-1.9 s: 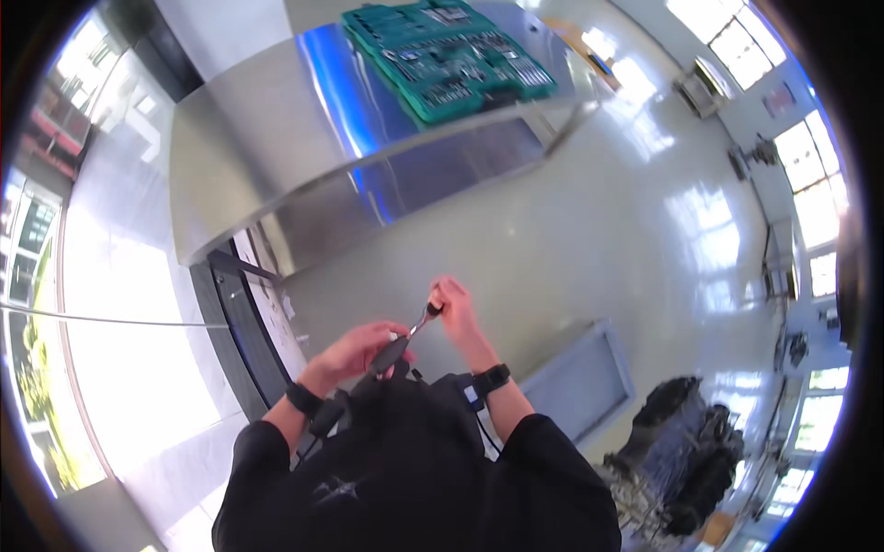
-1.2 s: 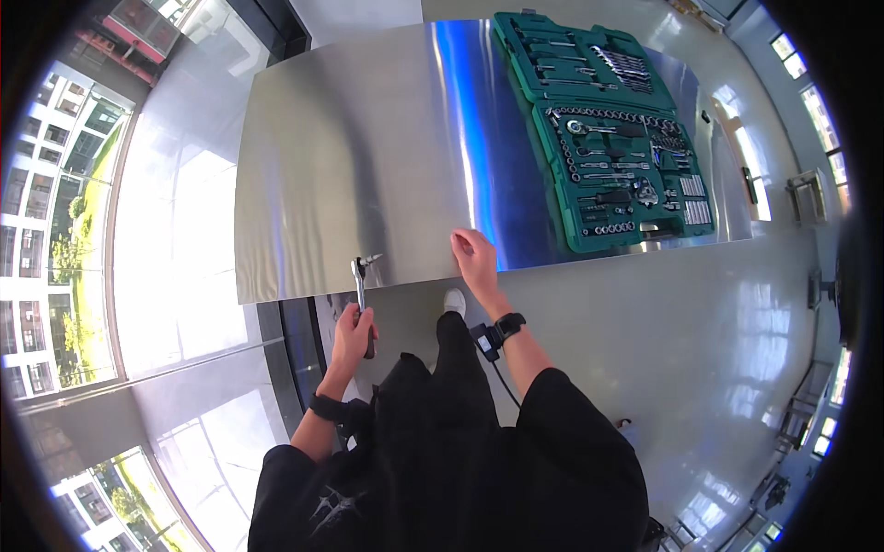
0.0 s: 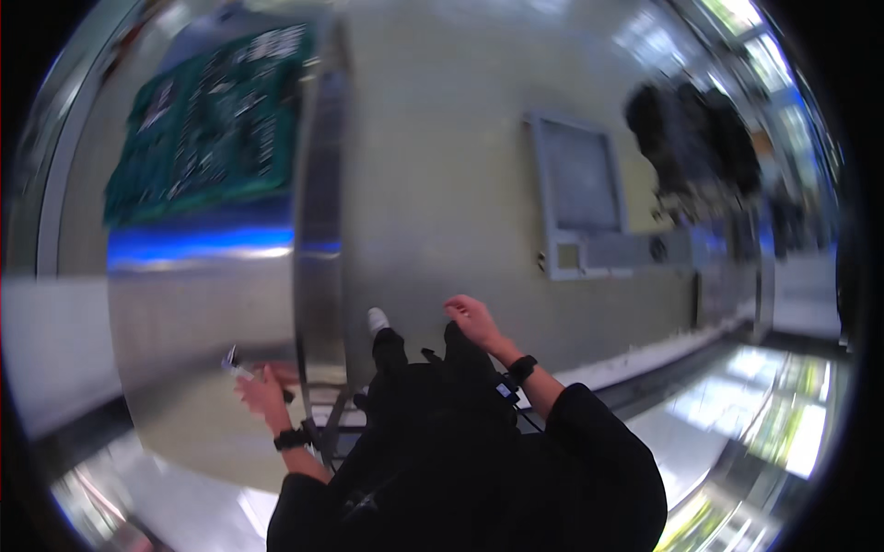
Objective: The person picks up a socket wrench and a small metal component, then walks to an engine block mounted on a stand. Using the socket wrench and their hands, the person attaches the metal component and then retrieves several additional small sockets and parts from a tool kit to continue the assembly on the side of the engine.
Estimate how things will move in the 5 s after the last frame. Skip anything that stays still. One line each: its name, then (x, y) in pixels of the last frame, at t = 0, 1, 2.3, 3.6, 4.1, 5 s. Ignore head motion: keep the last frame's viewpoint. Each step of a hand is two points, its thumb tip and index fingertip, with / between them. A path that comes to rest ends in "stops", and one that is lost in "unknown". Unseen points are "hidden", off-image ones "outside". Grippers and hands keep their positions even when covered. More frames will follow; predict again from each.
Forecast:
chrome ratchet socket wrench with black handle: (249, 377) hidden hidden (253, 378) (482, 277) (705, 334)
left hand: (264, 368)/(243, 377) (674, 252)/(665, 253) (581, 287)/(572, 288) (278, 384)/(275, 396) (485, 315)/(487, 313) (686, 328)/(680, 332)
right hand: (447, 308)/(445, 306) (672, 312)/(671, 309) (688, 254)/(686, 253) (552, 232)/(549, 234) (597, 289)/(587, 288) (710, 329)/(706, 323)

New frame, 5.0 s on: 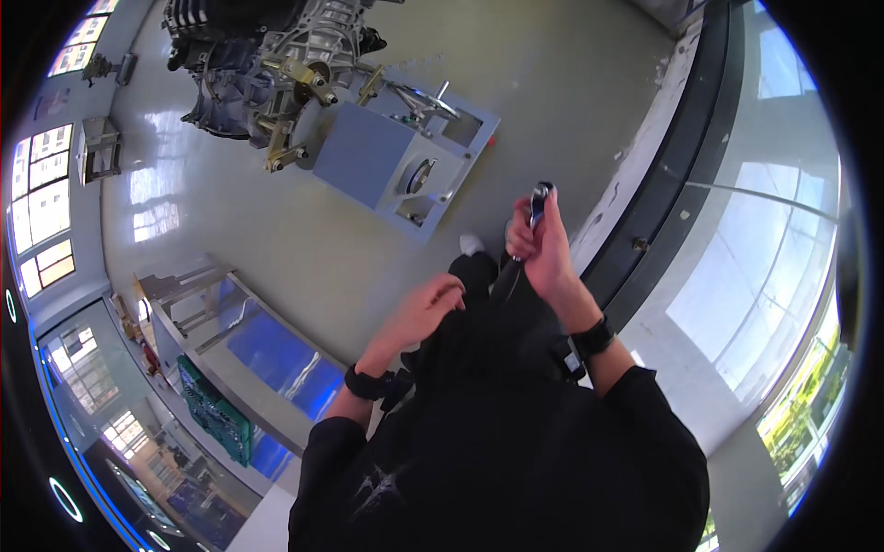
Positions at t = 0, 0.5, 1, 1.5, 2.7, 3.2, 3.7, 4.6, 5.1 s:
chrome ratchet socket wrench with black handle: (532, 228) (439, 118) (424, 119) (429, 120) (414, 123) (411, 116) (412, 120) (425, 130) (422, 127)
left hand: (455, 290)/(461, 292) (369, 146)/(375, 145) (357, 116)/(362, 114) (365, 115)/(369, 114) (382, 109)/(385, 105) (393, 111)/(394, 104) (399, 122)/(395, 121) (402, 125)/(395, 128) (399, 124)/(390, 126)
right hand: (549, 193)/(515, 207) (425, 117)/(433, 120) (408, 119)/(417, 111) (410, 120)/(418, 115) (401, 124)/(410, 118) (400, 125)/(400, 117) (404, 125)/(409, 118) (429, 142)/(433, 135) (427, 136)/(427, 133)

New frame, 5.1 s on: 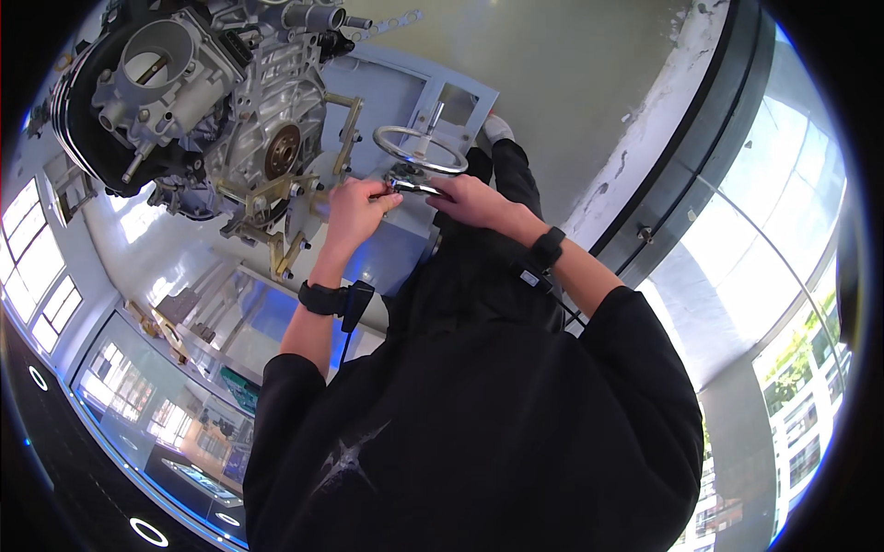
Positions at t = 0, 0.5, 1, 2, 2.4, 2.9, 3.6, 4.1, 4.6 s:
right hand: (432, 202)/(431, 191) (449, 223)/(453, 202) (437, 201)/(435, 191) (427, 198)/(431, 191) (459, 223)/(469, 210) (457, 205)/(458, 188) (456, 206)/(456, 191) (446, 211)/(442, 197) (460, 205)/(460, 191)

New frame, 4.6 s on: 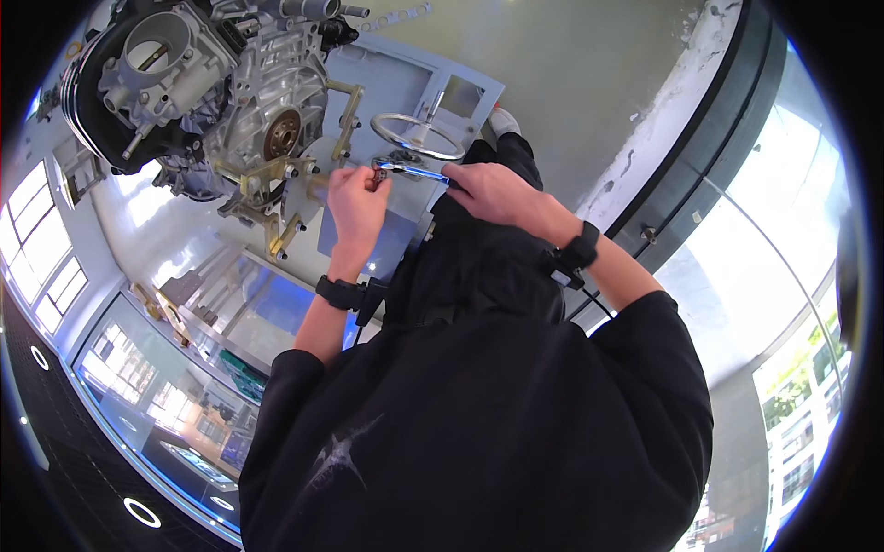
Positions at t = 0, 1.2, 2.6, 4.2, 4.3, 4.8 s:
left hand: (385, 183)/(378, 183) (388, 184)/(376, 172) (382, 182)/(383, 161) (384, 179)/(385, 163) (379, 182)/(380, 164) (386, 183)/(388, 157)
right hand: (453, 192)/(454, 178) (451, 209)/(450, 195) (425, 185)/(423, 171) (439, 191)/(438, 176) (446, 200)/(445, 186) (437, 181)/(436, 170)

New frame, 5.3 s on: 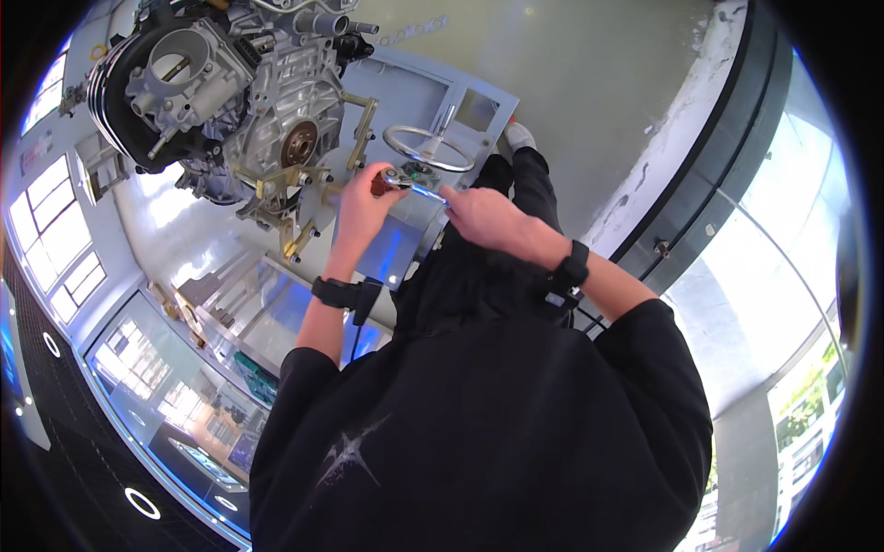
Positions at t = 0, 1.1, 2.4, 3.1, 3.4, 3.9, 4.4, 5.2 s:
left hand: (399, 189)/(392, 170) (401, 184)/(402, 171) (403, 194)/(412, 175) (396, 186)/(393, 172) (394, 191)/(394, 177) stops
right hand: (450, 214)/(452, 200) (448, 198)/(447, 186) (457, 220)/(466, 209) (446, 192)/(447, 186) (443, 195)/(444, 186) (448, 206)/(451, 192) stops

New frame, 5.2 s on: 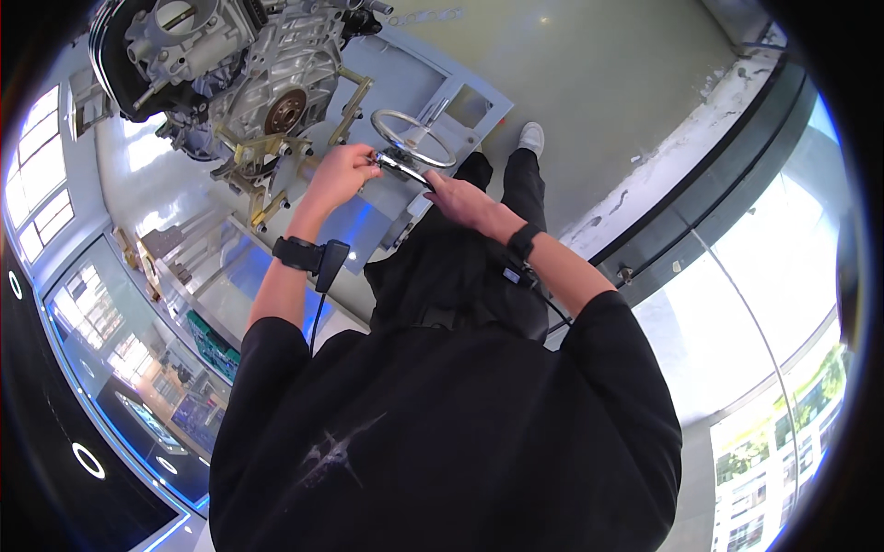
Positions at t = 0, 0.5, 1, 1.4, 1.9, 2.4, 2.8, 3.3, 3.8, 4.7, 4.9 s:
chrome ratchet socket wrench with black handle: (416, 175) (414, 193) (460, 178) (498, 174) (511, 168) (503, 165) (499, 151) (420, 169) (382, 191) (406, 277) (403, 273)
blue-gray square metal cover: (351, 232) (351, 232) (351, 232) (351, 232) (351, 232) (351, 232) (351, 232) (351, 232) (336, 230) (352, 354) (367, 352)
left hand: (376, 171)/(375, 163) (377, 178)/(366, 157) (363, 191)/(369, 182) (348, 190)/(355, 187) (366, 188)/(350, 182) (364, 169)/(351, 170) (354, 168)/(357, 163) (344, 241)/(340, 248) (350, 237)/(363, 234) (372, 362)/(368, 352) (389, 359)/(385, 351)
right hand: (425, 198)/(429, 182) (429, 217)/(434, 203) (468, 205)/(472, 192) (501, 206)/(506, 195) (512, 201)/(519, 193) (508, 195)/(515, 184) (501, 192)/(509, 181) (433, 212)/(428, 197) (404, 223)/(397, 210) (440, 297)/(412, 294) (435, 295)/(419, 293)

